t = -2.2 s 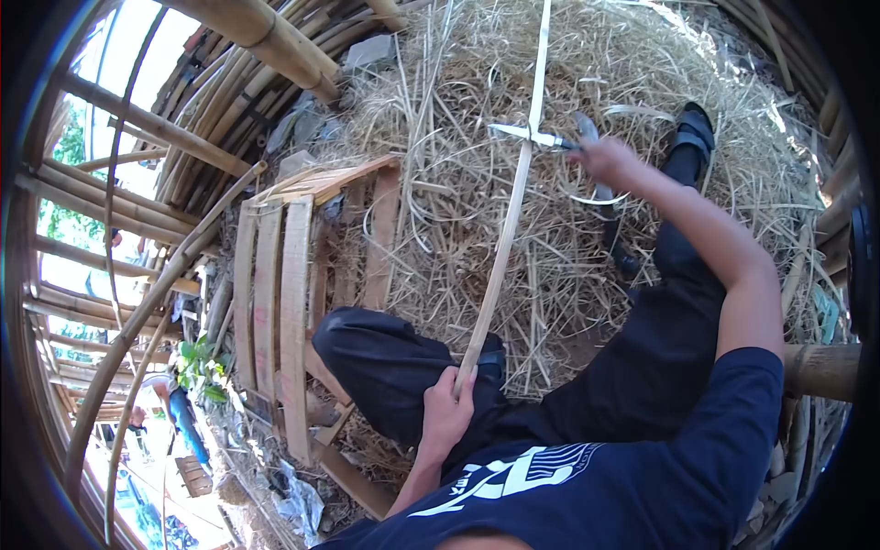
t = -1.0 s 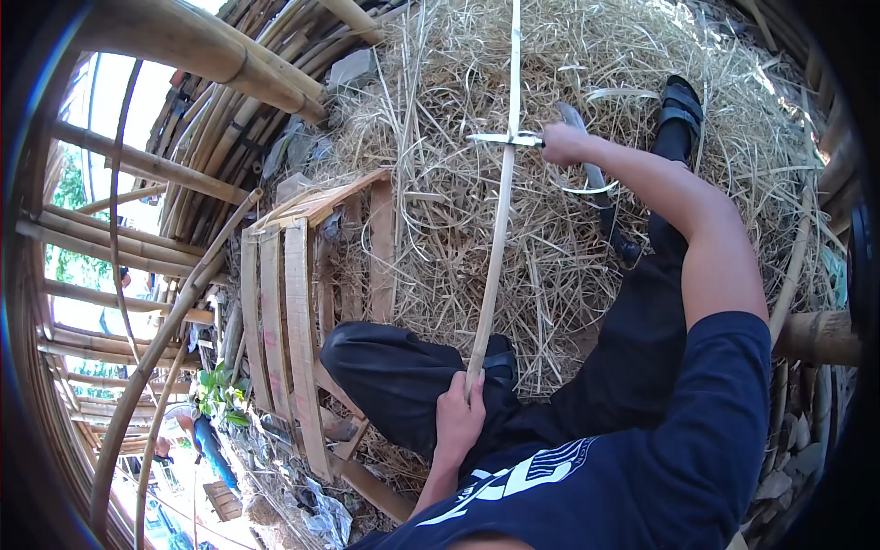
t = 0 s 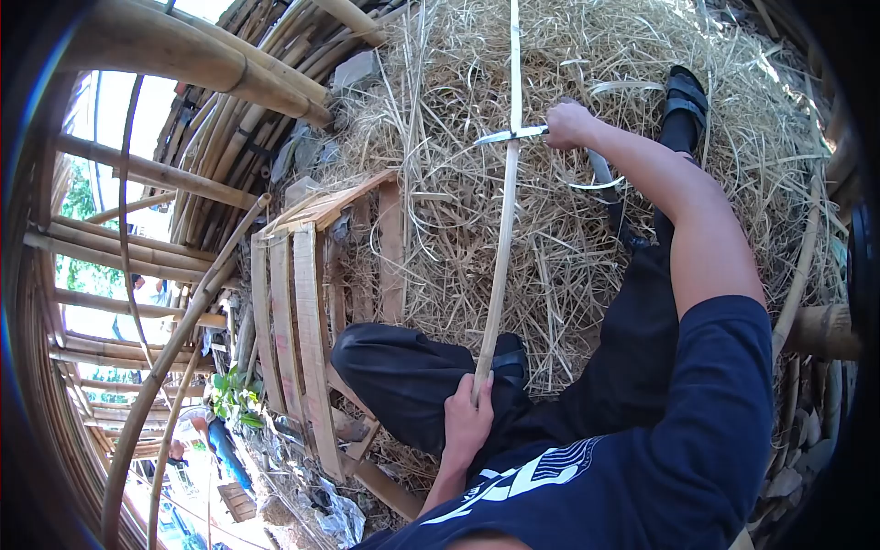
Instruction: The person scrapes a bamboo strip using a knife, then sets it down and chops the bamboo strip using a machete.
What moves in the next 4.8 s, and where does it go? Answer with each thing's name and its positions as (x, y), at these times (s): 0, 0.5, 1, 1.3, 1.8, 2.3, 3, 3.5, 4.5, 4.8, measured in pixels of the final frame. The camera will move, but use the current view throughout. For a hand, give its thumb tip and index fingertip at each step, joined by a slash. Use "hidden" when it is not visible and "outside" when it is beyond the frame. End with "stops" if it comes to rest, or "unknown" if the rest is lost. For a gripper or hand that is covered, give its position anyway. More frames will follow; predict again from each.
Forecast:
long pale bamboo strip: (506, 220) (509, 217) (500, 239) (492, 232) (473, 259) (473, 266) (467, 276) (463, 279) (463, 281) (473, 281)
knife with black handle: (521, 133) (520, 132) (496, 219) (485, 257) (475, 281) (480, 310) (554, 133) (475, 308) (489, 241) (467, 328)
left hand: (489, 378)/(482, 391) (491, 376)/(483, 389) (485, 373)/(485, 390) (472, 373)/(478, 387) (465, 350)/(473, 359) (472, 332)/(481, 348) (465, 339)/(471, 356) (453, 332)/(463, 351) (476, 338)/(469, 356) (482, 336)/(487, 342)
right hand: (556, 137)/(563, 132) (557, 135)/(563, 134) (542, 233)/(552, 233) (517, 267)/(536, 250) (509, 289)/(534, 277) (512, 311)/(523, 302) (577, 151)/(598, 160) (507, 313)/(529, 306) (524, 251)/(550, 254) (503, 331)/(530, 323)

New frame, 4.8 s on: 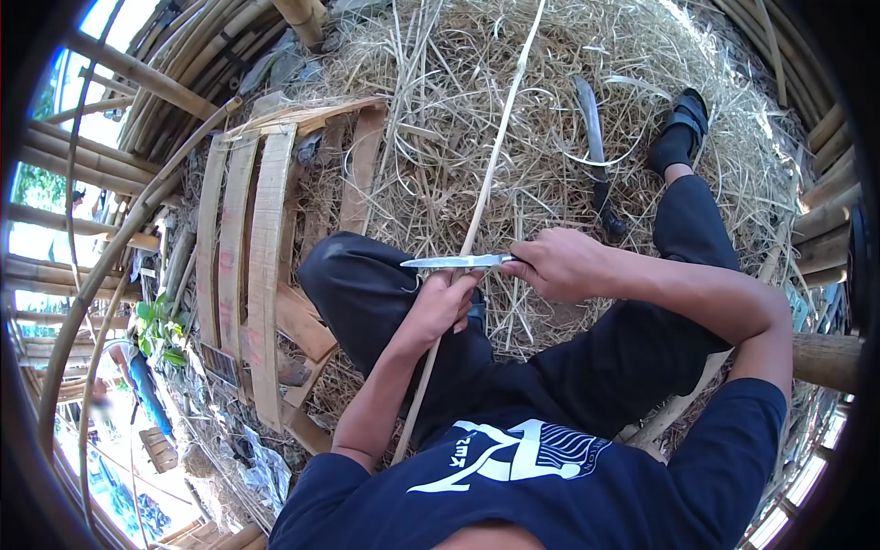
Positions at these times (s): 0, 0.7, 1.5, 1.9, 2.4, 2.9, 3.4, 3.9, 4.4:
long pale bamboo strip: (478, 213) (471, 209) (485, 209) (483, 206) (486, 195) (488, 194) (489, 189) (483, 200) (485, 201)
knife with black handle: (466, 261) (639, 60) (562, 112) (485, 230) (493, 227) (514, 169) (493, 216) (543, 139) (485, 232)
left hand: (478, 273)/(481, 282) (467, 295)/(459, 309) (476, 292)/(464, 307) (480, 275)/(473, 292) (483, 269)/(475, 282) (481, 276)/(471, 293) (481, 271)/(469, 285) (475, 287)/(463, 305) (473, 284)/(463, 302)
right hand: (510, 269)/(532, 267) (658, 88)/(657, 92) (589, 146)/(596, 153) (524, 239)/(543, 243) (536, 223)/(545, 217) (552, 177)/(569, 190) (529, 213)/(553, 205) (577, 155)/(591, 169) (521, 232)/(548, 225)

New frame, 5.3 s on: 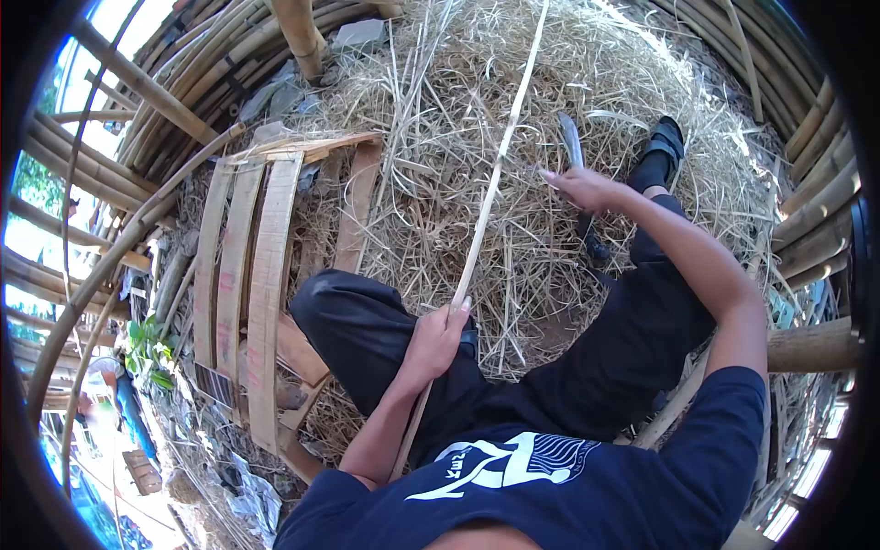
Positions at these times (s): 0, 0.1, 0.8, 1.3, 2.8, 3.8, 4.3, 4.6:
long pale bamboo strip: (481, 227) (482, 225) (489, 224) (497, 218) (497, 206) (497, 227) (499, 217) (499, 217)
knife with black handle: (540, 172) (529, 191) (544, 151) (545, 127) (506, 213) (498, 216) (551, 126) (491, 248)
left hand: (467, 304)/(455, 325) (469, 302)/(457, 323) (474, 307)/(462, 327) (477, 302)/(464, 324) (475, 301)/(464, 323) (481, 299)/(470, 317) (480, 303)/(467, 320) (482, 299)/(470, 313)
right hand: (545, 177)/(572, 198) (534, 195)/(563, 214) (549, 158)/(567, 176) (562, 139)/(579, 144) (535, 200)/(545, 195) (531, 215)/(549, 212) (573, 141)/(581, 143) (524, 245)/(542, 240)

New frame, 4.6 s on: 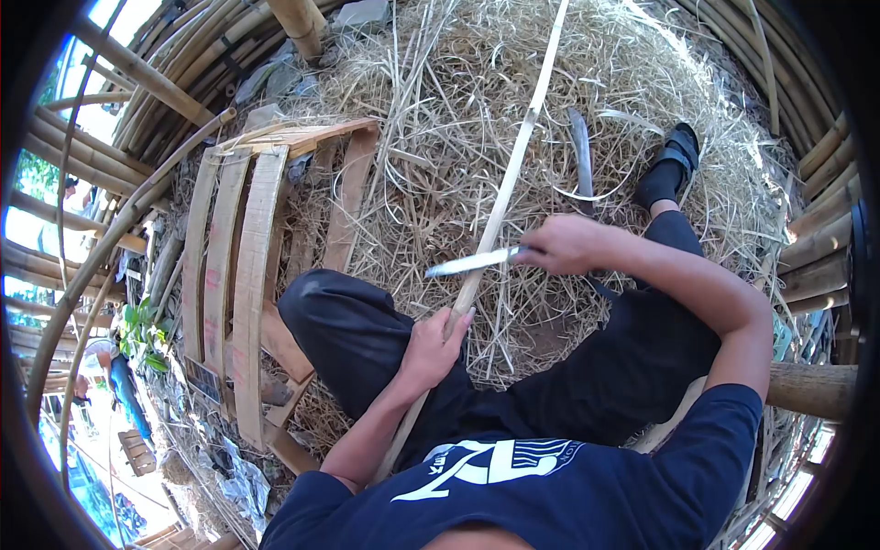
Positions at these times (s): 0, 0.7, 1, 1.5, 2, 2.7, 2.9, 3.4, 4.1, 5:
long pale bamboo strip: (494, 227) (490, 249) (493, 239) (501, 201) (491, 226) (498, 224) (496, 225) (485, 229) (492, 225) (486, 241)
knife with black handle: (483, 260) (484, 276) (480, 283) (480, 255) (478, 279) (480, 278) (480, 272) (593, 138) (469, 261) (487, 228)
left hand: (469, 315)/(457, 326) (476, 317)/(479, 322) (480, 321)/(478, 329) (481, 289)/(486, 300) (477, 297)/(480, 306) (485, 297)/(483, 309) (483, 295)/(478, 307) (461, 307)/(459, 319) (474, 294)/(473, 308) (471, 313)/(474, 310)
right hand: (518, 261)/(539, 254) (516, 294)/(536, 291) (517, 303)/(533, 297) (514, 278)/(537, 278) (523, 293)/(535, 287) (523, 277)/(534, 275) (525, 263)/(533, 263) (627, 168)/(630, 166) (517, 283)/(528, 278) (535, 251)/(546, 253)

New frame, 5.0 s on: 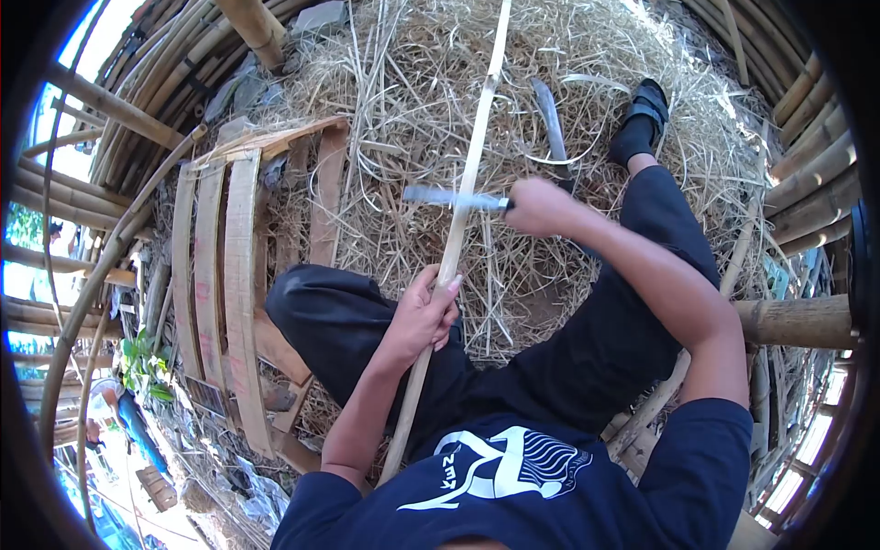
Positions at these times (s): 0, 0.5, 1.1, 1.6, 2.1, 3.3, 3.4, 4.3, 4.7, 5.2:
long pale bamboo strip: (462, 209) (470, 217) (468, 229) (454, 240) (469, 219) (459, 238) (463, 238) (461, 243) (459, 246) (461, 250)
knife with black handle: (463, 199) (451, 285) (502, 164) (503, 167) (451, 276) (455, 219) (461, 218) (457, 164) (467, 196) (467, 156)
left hand: (457, 282)/(461, 280) (461, 313)/(462, 318) (456, 341)/(452, 350) (439, 369)/(438, 377) (457, 319)/(447, 321) (446, 335)/(438, 335) (451, 332)/(441, 330) (445, 363)/(438, 360) (444, 359)/(435, 356) (444, 370)/(437, 372)
right hand: (514, 215)/(526, 216) (502, 277)/(511, 271) (546, 176)/(552, 174) (545, 188)/(553, 186) (502, 274)/(509, 265) (507, 232)/(516, 225) (510, 231)/(518, 225) (504, 195)/(514, 193) (511, 213)/(521, 210) (508, 183)/(519, 180)

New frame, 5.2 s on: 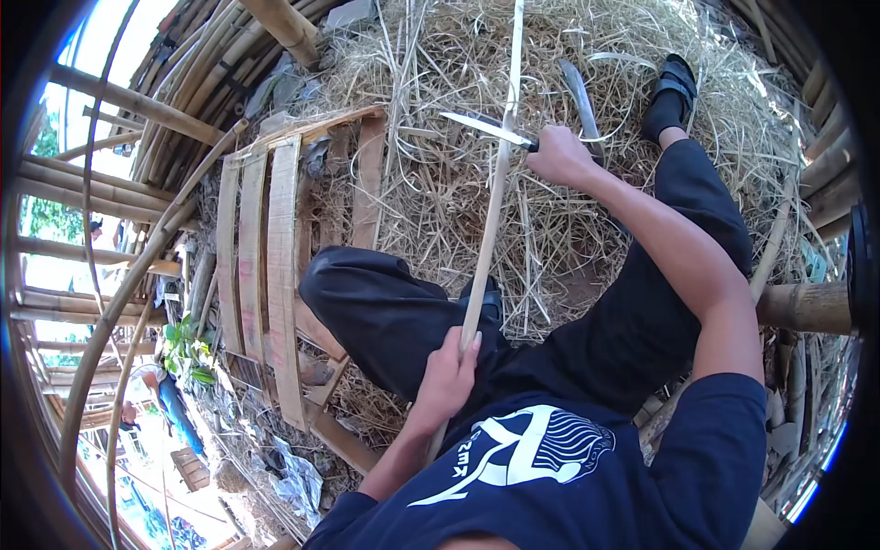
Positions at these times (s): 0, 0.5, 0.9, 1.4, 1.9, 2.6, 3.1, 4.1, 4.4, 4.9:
long pale bamboo strip: (492, 220) (487, 177) (488, 182) (490, 201) (492, 191) (496, 175) (500, 185) (500, 205) (491, 189) (496, 200)
knife with black handle: (496, 132) (493, 192) (495, 189) (485, 225) (541, 113) (492, 212) (531, 122) (536, 114) (492, 196) (522, 159)
left hand: (475, 338)/(469, 342) (481, 263)/(478, 282) (501, 240)/(489, 261) (496, 250)/(498, 261) (493, 266)/(486, 286) (489, 264)/(481, 273) (489, 296)/(480, 309) (483, 330)/(475, 341) (477, 320)/(465, 335) (482, 318)/(469, 331)
right hand: (537, 156)/(549, 154) (529, 206)/(550, 201) (527, 200)/(552, 201) (520, 227)/(541, 224) (556, 121)/(579, 142) (523, 206)/(551, 202) (558, 127)/(582, 139) (560, 119)/(586, 128) (523, 201)/(548, 203) (549, 164)/(574, 170)

